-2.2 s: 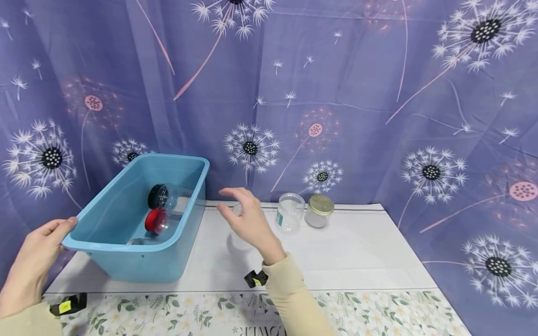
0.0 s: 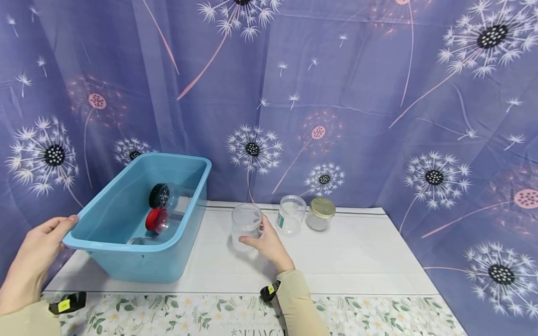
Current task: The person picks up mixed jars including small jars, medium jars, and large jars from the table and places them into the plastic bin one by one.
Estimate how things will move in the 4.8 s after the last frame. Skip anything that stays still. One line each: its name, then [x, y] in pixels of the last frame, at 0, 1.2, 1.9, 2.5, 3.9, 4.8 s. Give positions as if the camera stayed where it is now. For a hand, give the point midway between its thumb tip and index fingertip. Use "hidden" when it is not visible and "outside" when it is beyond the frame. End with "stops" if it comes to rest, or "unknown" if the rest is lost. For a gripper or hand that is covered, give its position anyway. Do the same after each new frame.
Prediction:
large clear plastic jar: [246, 228] [245, 212] [231, 200] [170, 193] [125, 215] [131, 226]
right hand: [250, 225] [247, 211] [234, 200] [179, 195] [129, 216] [127, 214]

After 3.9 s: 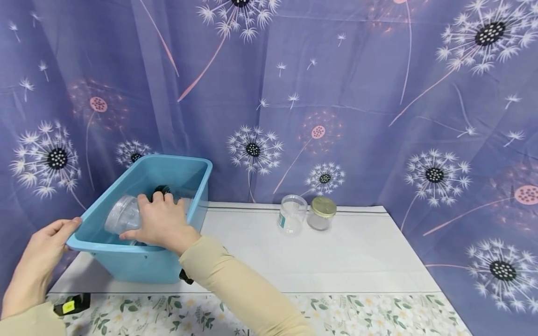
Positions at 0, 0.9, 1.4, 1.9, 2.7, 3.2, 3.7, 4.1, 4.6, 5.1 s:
large clear plastic jar: [128, 217] [134, 227] [145, 224] stops
right hand: [131, 217] [129, 215] [162, 198] [218, 188] [289, 193] [302, 201] [301, 209] [299, 212] stops

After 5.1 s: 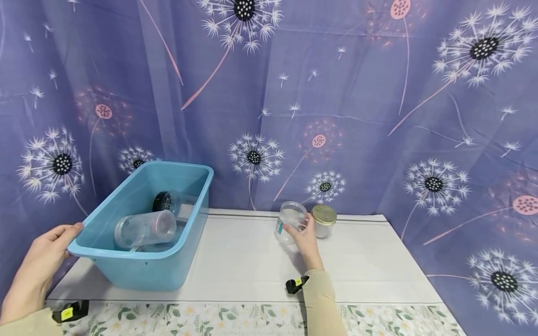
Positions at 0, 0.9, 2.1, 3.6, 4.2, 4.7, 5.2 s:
clear jar with teal label: [291, 221] [286, 213] [211, 187] [164, 193] [165, 195] [172, 202] [176, 204]
right hand: [297, 219] [292, 209] [216, 188] [162, 192] [161, 191] [169, 191] [189, 192]

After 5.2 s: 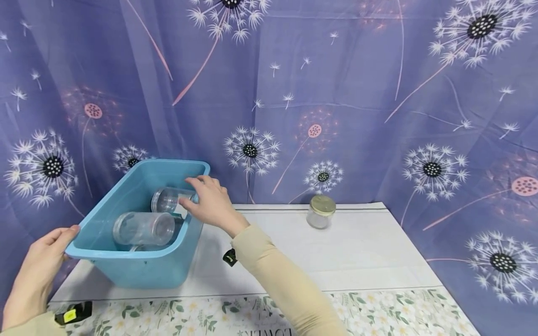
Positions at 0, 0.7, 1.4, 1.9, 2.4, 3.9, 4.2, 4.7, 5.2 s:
small jar with gold lid: [320, 211] [320, 211] [320, 211] [320, 211] [321, 212] [320, 208] [318, 202] [307, 195] [284, 197]
right hand: [184, 189] [254, 193] [313, 190] [339, 198] [333, 210] [327, 205] [324, 198] [311, 191] [286, 195]

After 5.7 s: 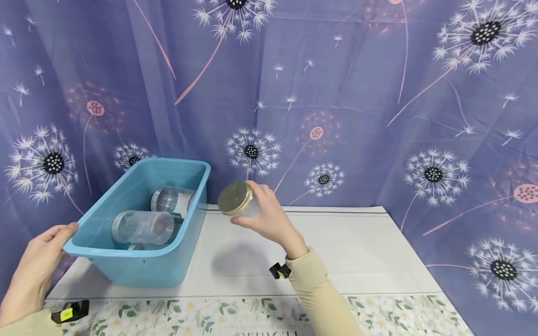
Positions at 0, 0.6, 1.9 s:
small jar with gold lid: [240, 201] [175, 209] hidden
right hand: [240, 202] [178, 209] unknown

